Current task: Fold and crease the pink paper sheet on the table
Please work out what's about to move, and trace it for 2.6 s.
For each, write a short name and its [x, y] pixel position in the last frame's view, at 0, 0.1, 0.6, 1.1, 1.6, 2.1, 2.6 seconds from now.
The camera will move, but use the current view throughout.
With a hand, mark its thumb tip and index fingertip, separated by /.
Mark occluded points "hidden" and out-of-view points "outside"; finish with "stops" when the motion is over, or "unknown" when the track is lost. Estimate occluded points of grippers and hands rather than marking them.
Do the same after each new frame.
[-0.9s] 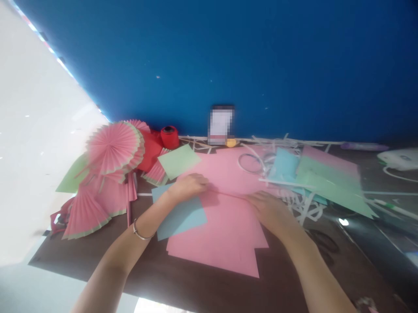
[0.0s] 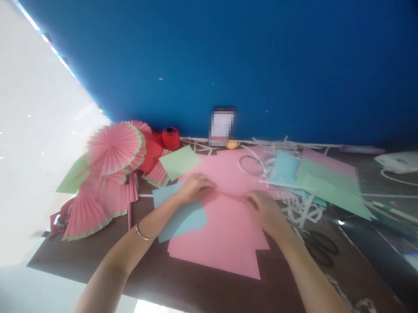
left hand: [213, 189]/[215, 189] [213, 188]/[216, 188] [217, 195]/[219, 192] [223, 199]/[225, 200] [220, 192]/[216, 191] [211, 186]/[211, 181] [209, 189]/[211, 191]
right hand: [245, 197]/[243, 198] [243, 198]/[241, 195] [242, 199]/[236, 201] [233, 202]/[227, 201] [240, 200]/[240, 205] [247, 197]/[244, 199] [246, 199]/[242, 201]

